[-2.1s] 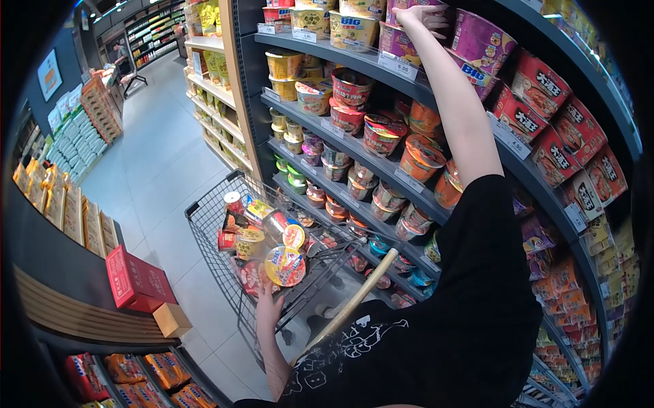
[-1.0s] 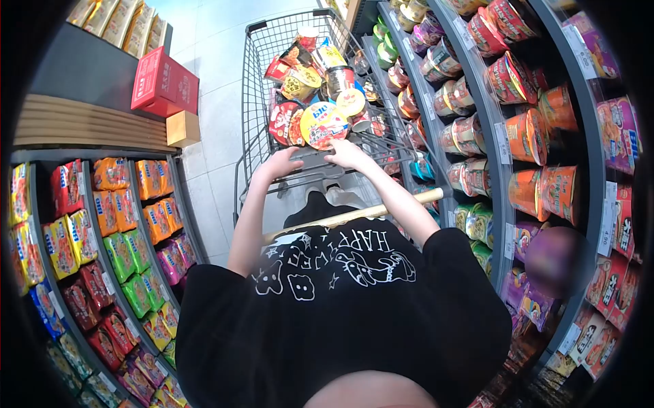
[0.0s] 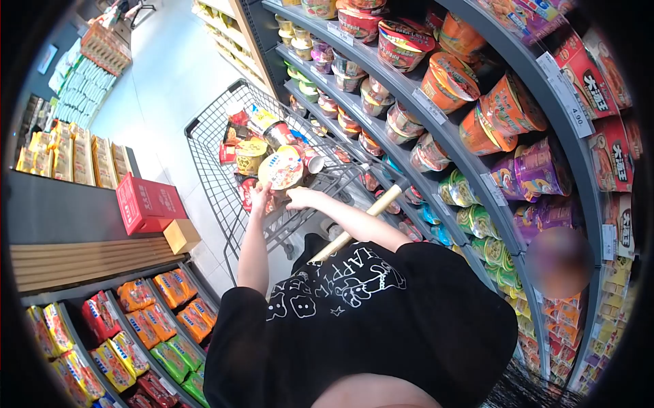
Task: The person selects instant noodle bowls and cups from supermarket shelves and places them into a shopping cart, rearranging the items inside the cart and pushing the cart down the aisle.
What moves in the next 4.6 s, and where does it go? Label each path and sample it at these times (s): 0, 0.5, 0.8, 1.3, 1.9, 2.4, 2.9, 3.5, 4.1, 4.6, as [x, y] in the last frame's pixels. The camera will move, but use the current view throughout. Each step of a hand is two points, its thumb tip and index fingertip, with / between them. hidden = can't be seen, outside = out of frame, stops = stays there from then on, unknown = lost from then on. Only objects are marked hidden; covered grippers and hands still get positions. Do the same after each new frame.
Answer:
wire shopping cart: [281, 173] [268, 172] [268, 172] [268, 172] [268, 172] [266, 171] [264, 171] [267, 168] [275, 172] [281, 174]
pale green BIG noodle bowl with yellow lid: [281, 170] [267, 160] [241, 187] [239, 184] [262, 121] outside outside outside stops
left hand: [269, 181]/[270, 185] [249, 178]/[253, 181] [205, 188]/[210, 186] [220, 187]/[210, 185] [266, 179]/[245, 164] [316, 210]/[311, 185] [318, 205]/[313, 183] [316, 202]/[311, 185] [257, 183]/[265, 181] [281, 168]/[264, 161]
right hand: [287, 210]/[289, 197] [287, 183]/[301, 148] [268, 201]/[261, 163] [264, 193]/[264, 164] [258, 146]/[287, 95] outside outside [281, 141]/[270, 122] [292, 204]/[291, 192] [293, 205]/[293, 194]

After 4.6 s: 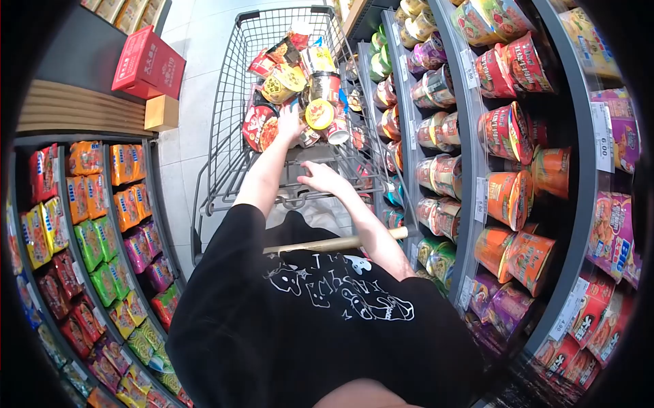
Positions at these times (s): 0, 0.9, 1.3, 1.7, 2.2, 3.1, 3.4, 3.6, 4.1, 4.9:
wire shopping cart: [296, 122] [303, 116] [305, 117] [298, 230] stops
yellow noodle tub with dark lettering: [283, 84] [284, 83] [288, 75] [292, 138] [279, 161] [282, 192] [277, 214] [289, 236] [304, 285] [352, 377]
left hand: [305, 125]/[294, 106] [286, 84]/[285, 89] [281, 76]/[276, 80] [267, 127]/[280, 122] [260, 147]/[278, 147] [245, 184]/[257, 171] [247, 189]/[259, 179] [248, 226]/[260, 210] [280, 291]/[282, 273] [289, 324]/[298, 306]
right hand: [298, 180]/[303, 165] [299, 181]/[305, 175] [306, 171]/[314, 161] [316, 147]/[332, 127] [291, 159]/[297, 149] [301, 195]/[305, 182] [297, 232]/[304, 211] [314, 255]/[308, 228] [331, 275]/[327, 260] [335, 381]/[383, 360]

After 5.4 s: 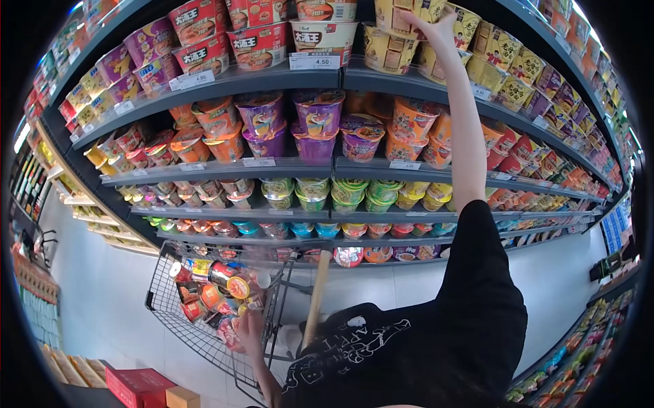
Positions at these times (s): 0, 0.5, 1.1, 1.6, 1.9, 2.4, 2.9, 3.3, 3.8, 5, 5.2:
yellow noodle tub with dark lettering: [409, 12] [396, 8] [389, 5] [388, 7] [383, 9] stops
left hand: [250, 317]/[249, 309] [249, 323]/[243, 314] [247, 330]/[243, 323] [250, 332]/[243, 323] [259, 334]/[256, 333] [257, 337]/[252, 335] [258, 341]/[252, 340] [258, 340]/[258, 340] [262, 340]/[265, 342] stops
right hand: [409, 13]/[437, 4] [400, 4]/outside outside outside [342, 38]/[359, 22] [259, 332]/[256, 328] [261, 336]/[260, 332] [261, 335]/[258, 332] [263, 335]/[263, 329] stops

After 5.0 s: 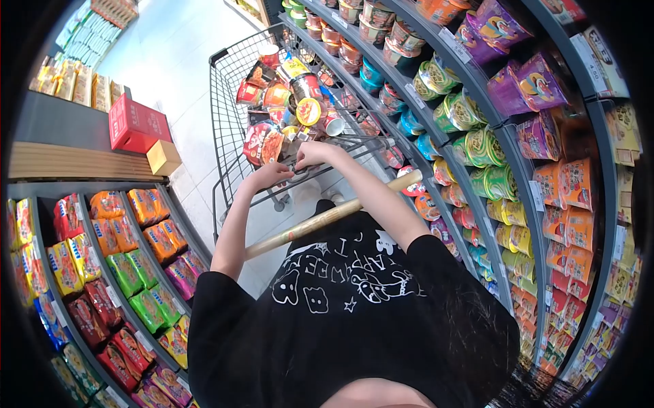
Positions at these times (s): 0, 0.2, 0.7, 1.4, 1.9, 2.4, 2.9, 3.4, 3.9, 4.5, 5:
wire shopping cart: [294, 120] [294, 122] [274, 116] [264, 117] [258, 111] [229, 70] [229, 70] [229, 70] [229, 70] [240, 66] [243, 66]
orange noodle bowl: [276, 97] [276, 97] [276, 97] [271, 107] [259, 96] [266, 120] [261, 68] outside outside stops
red noodle bowl: [249, 94] [249, 94] [249, 94] [249, 94] [249, 94] [249, 94] [249, 94] [249, 94] [249, 94] [222, 76] [221, 68]
left hand: [293, 176]/[288, 177] [292, 177]/[289, 179] [300, 187]/[296, 190] [308, 196]/[304, 200] [306, 192]/[303, 194] [242, 121]/[233, 113] [228, 102]/[238, 99] [249, 103]/[248, 97] [240, 99]/[240, 96] [236, 82]/[218, 67] [228, 75]/[213, 56]
right hand: [298, 169]/[302, 166] [298, 171]/[302, 167] [305, 181]/[309, 174] [269, 115]/[273, 93] [261, 109]/[266, 80] [271, 107]/[273, 101] [255, 61]/[285, 32] outside [297, 15]/outside [265, 124]/[260, 109] [263, 124]/[258, 110]

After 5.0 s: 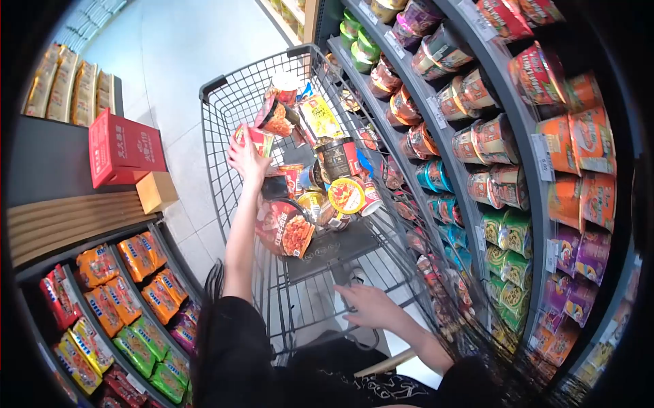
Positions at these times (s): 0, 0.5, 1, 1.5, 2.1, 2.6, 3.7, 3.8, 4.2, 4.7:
wire shopping cart: [312, 194] [343, 228] [343, 228] [352, 217] [345, 218] [327, 212] [321, 211] [321, 214] stops
red noodle bowl: [253, 142] [381, 342] [541, 232] [597, 85] [603, 98] [581, 81] [572, 70] [570, 70] [574, 74] [604, 107]
left hand: [266, 159]/[244, 125] [330, 316]/[342, 310] [334, 293]/[328, 267] [329, 270]/[320, 248] [330, 267]/[318, 247] [327, 263]/[313, 245] [327, 260]/[314, 248] [326, 260]/[313, 248] [327, 261]/[315, 247] [323, 261]/[310, 250]
right hand: [348, 315]/[338, 286] [383, 300]/[382, 235] [510, 222]/[517, 160] [568, 68]/[607, 103] unknown

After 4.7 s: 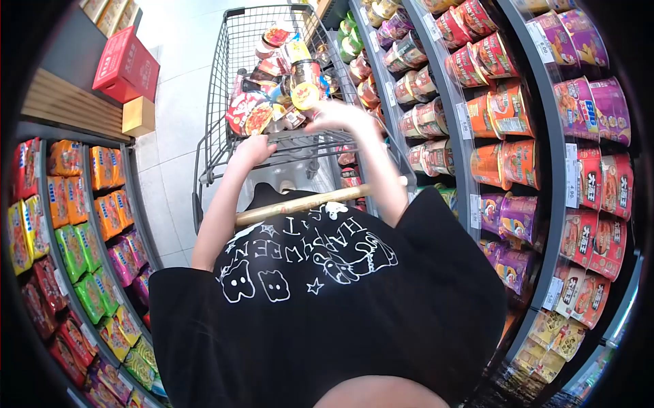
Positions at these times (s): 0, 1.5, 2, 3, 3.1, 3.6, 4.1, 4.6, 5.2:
wire shopping cart: [284, 104] [274, 165] [259, 220] [262, 307] [258, 307] [252, 320] [253, 317] [253, 325] [255, 316]
left hand: [274, 146]/[267, 140] [262, 204]/[261, 203] [260, 256]/[252, 255] [245, 328]/[241, 319] [246, 331]/[240, 322] [248, 348]/[242, 339] [247, 344]/[241, 336] stops
right hand: [314, 123]/[313, 105] [260, 208]/[265, 198] [284, 254]/[290, 243] [271, 328]/[275, 321] [270, 327]/[277, 323] [273, 334]/[279, 330] [270, 333]/[278, 328] unknown

